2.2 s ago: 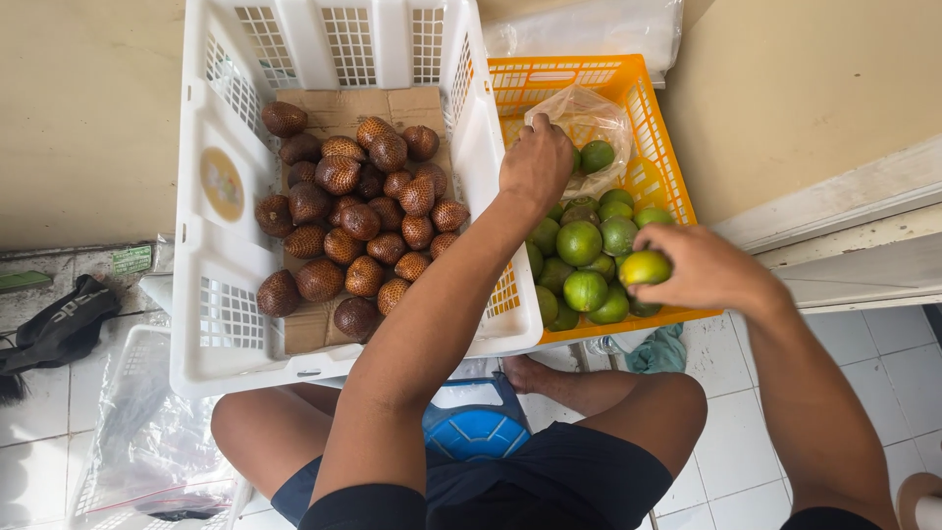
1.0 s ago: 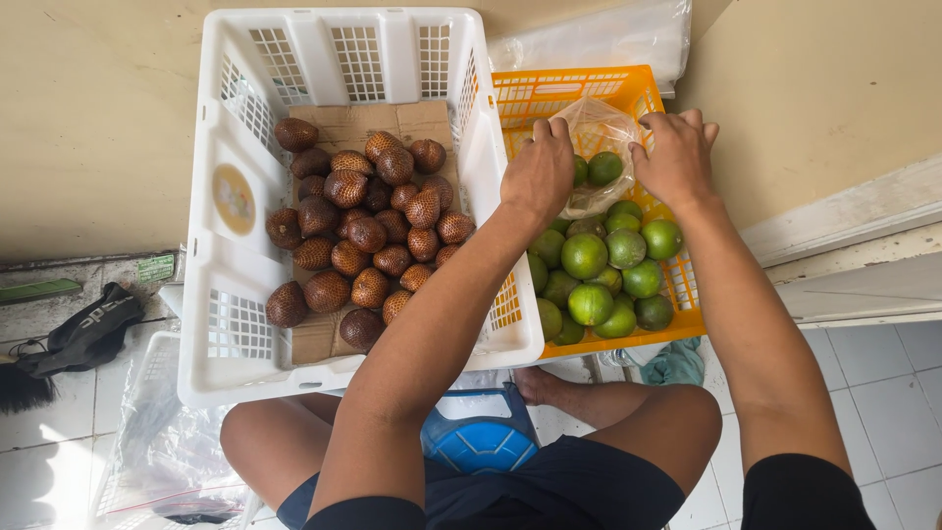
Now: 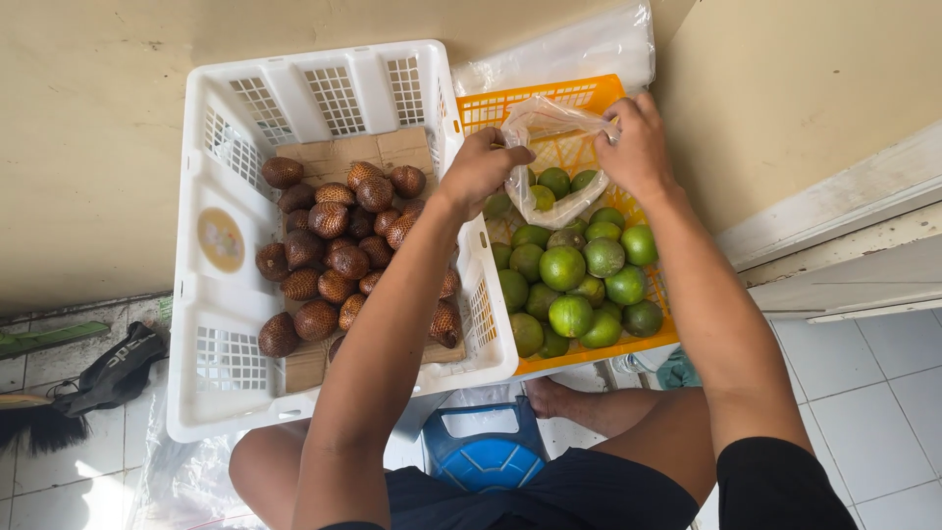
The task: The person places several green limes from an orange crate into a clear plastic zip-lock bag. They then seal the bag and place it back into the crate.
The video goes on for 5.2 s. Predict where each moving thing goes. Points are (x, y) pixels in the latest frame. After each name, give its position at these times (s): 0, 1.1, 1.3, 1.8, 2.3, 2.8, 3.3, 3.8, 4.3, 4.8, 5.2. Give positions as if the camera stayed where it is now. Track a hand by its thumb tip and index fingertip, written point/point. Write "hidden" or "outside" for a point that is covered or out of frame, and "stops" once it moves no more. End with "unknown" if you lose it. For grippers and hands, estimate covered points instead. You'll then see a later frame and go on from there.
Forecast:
clear plastic zip-lock bag: (556, 165) (565, 166) (558, 169) (569, 153) (572, 158) (577, 157) (574, 168) (586, 163) (579, 163) (592, 151) (592, 154)
left hand: (530, 155)/(516, 151) (508, 154)/(498, 145) (463, 138)/(462, 128) (502, 110)/(502, 121) (476, 125)/(472, 121) (502, 120)/(498, 120) (481, 141)/(486, 139) (509, 131)/(499, 132) (462, 125)/(458, 120) (490, 111)/(486, 100) (489, 119)/(477, 99)
right hand: (606, 133)/(608, 119) (646, 140)/(645, 105) (670, 141)/(659, 117) (694, 116)/(673, 106) (697, 137)/(689, 115) (712, 146)/(698, 113) (728, 141)/(715, 128) (721, 156)/(718, 120) (730, 145)/(722, 131) (740, 150)/(728, 122) (765, 146)/(760, 118)

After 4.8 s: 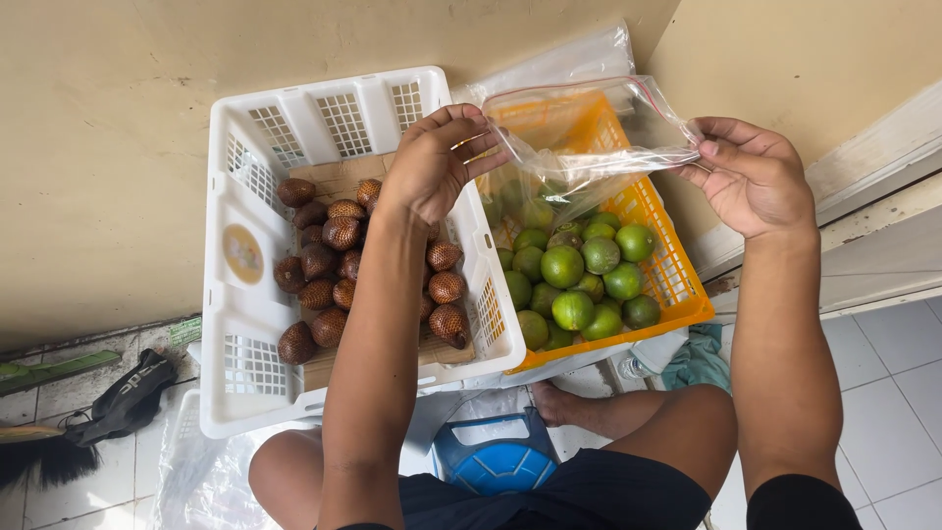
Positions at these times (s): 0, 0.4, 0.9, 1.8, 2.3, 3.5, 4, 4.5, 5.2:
left hand: (481, 125)/(477, 116) (480, 132)/(469, 115) (449, 146)/(464, 130) (453, 115)/(453, 111) (441, 111)/(460, 109) (472, 107)/(477, 111) (465, 105)/(466, 108) (468, 105)/(472, 107) (480, 104)/(482, 108)
right hand: (707, 149)/(694, 125) (729, 145)/(722, 120) (718, 151)/(715, 125) (744, 132)/(734, 109) (715, 153)/(715, 139) (753, 153)/(746, 159) (778, 123)/(784, 143) (750, 132)/(744, 110) (686, 131)/(694, 118)

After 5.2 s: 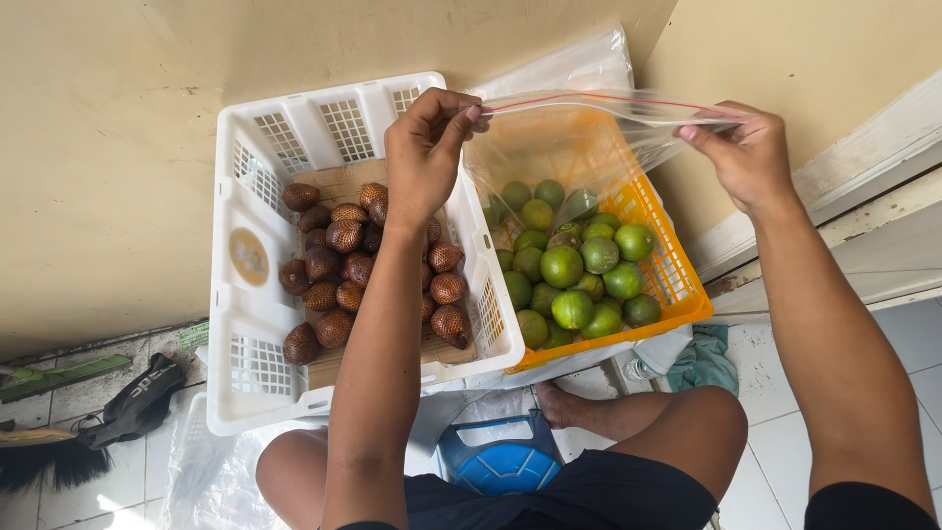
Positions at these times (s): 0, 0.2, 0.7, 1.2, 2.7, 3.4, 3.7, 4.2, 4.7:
clear plastic zip-lock bag: (574, 156) (580, 154) (575, 145) (566, 139) (563, 133) stops
yellow-green lime: (537, 215) (546, 211) (545, 210) (546, 213) (554, 206) stops
left hand: (475, 108)/(477, 112) (474, 104)/(480, 108) (463, 97)/(464, 100) (486, 123)/(489, 126) (481, 122)/(480, 128) (458, 117)/(456, 132) (460, 117)/(467, 130) (481, 152)/(480, 147) (472, 131)/(491, 131)
right hand: (682, 131)/(689, 119) (701, 108)/(709, 100) (704, 81)/(704, 86) (634, 109)/(651, 95) (637, 134)/(624, 138) (654, 124)/(644, 131) (649, 126)/(639, 133) (654, 126)/(646, 131) (659, 121)/(647, 126)

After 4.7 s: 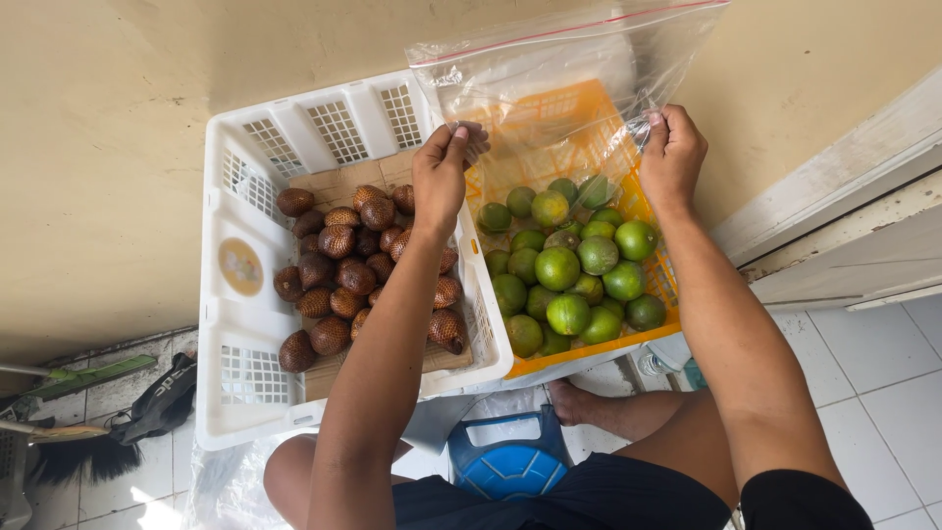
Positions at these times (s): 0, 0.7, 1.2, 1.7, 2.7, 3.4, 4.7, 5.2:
clear plastic zip-lock bag: (553, 127) (580, 157) (615, 206) (609, 242) (598, 255) (602, 264) (641, 235) (623, 265)
yellow-green lime: (551, 208) (572, 207) (611, 271) (617, 300) (614, 315) (619, 317) (621, 323) (617, 317)
left hand: (461, 131)/(481, 130) (449, 118)/(467, 105) (481, 118)/(504, 134) (529, 159)/(540, 162) (529, 230)/(541, 246) (517, 251)/(522, 249) (518, 239)/(520, 239) (530, 254)/(539, 241)
right hand: (663, 110)/(650, 116) (724, 95)/(717, 88) (770, 132)/(769, 131) (720, 191)/(718, 185) (699, 290)/(727, 220) (705, 277)/(717, 280) (821, 179)/(821, 185) (744, 273)/(743, 265)

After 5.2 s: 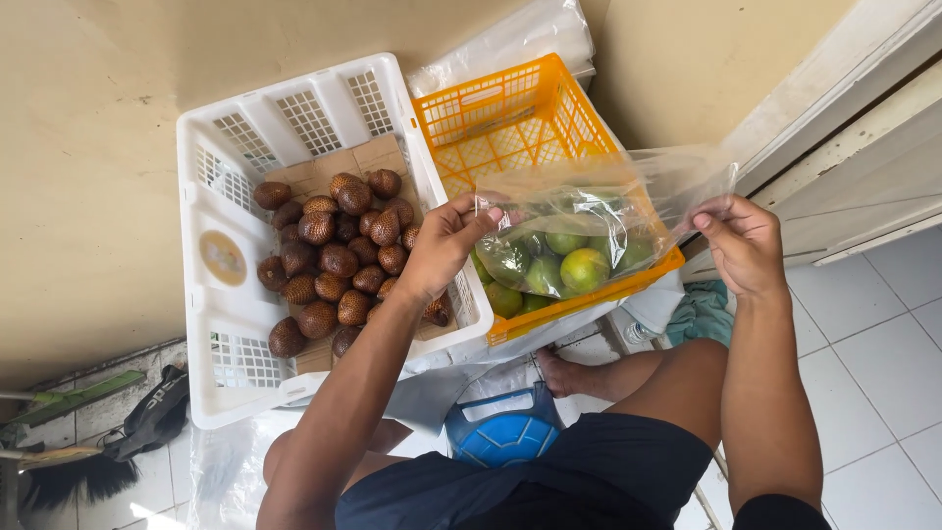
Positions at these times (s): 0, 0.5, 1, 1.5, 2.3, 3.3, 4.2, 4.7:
clear plastic zip-lock bag: (586, 221) (594, 222) (590, 222) (605, 215) (634, 161) (654, 176) (646, 180) (639, 182)
yellow-green lime: (584, 269) (588, 273) (587, 274) (585, 274) (592, 277) (607, 284) (606, 283) (599, 284)
left hand: (497, 214)/(505, 201) (497, 211)/(517, 204) (494, 208)/(507, 200) (502, 195)/(499, 181) (505, 146)/(505, 161) (496, 83)/(521, 90) (501, 86)/(520, 88) (494, 89)/(519, 93)
right hand: (699, 220)/(697, 213) (732, 207)/(727, 211) (731, 205)/(720, 208) (749, 167)/(747, 159) outside/(935, 99) (927, 95)/(922, 88) (863, 114)/outside (848, 99)/(918, 19)

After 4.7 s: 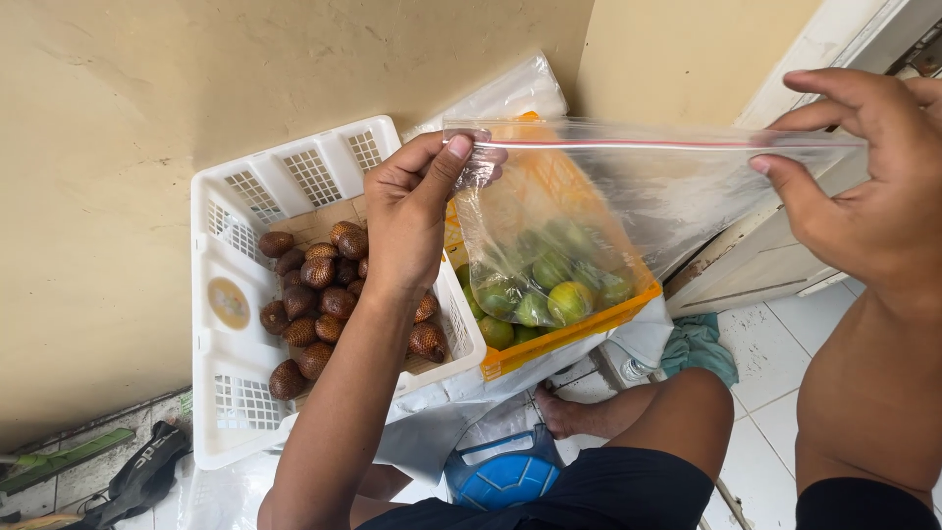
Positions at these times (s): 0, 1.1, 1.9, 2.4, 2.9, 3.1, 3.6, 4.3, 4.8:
clear plastic zip-lock bag: (596, 213) (577, 224) (571, 241) (575, 246) (595, 209) (616, 196) (634, 201) (619, 218) (590, 244)
yellow-green lime: (570, 303) (561, 310) (558, 319) (565, 315) (576, 297) (587, 286) (610, 277) stops
left hand: (468, 142)/(489, 145) (473, 155)/(491, 152) (473, 169)/(493, 163) (502, 183)/(519, 172) (468, 150)/(488, 144) (501, 149)/(499, 128) (506, 165)/(453, 135) (496, 166)/(504, 162) (486, 190)/(486, 177)
right hand: (760, 140)/(798, 79) (658, 150)/(680, 73) (610, 171)/(605, 109) (578, 162)/(564, 134) (833, 179)/(874, 98) (788, 146)/(868, 90) (800, 157)/(834, 162) (811, 171)/(825, 159) (670, 248)/(669, 197)

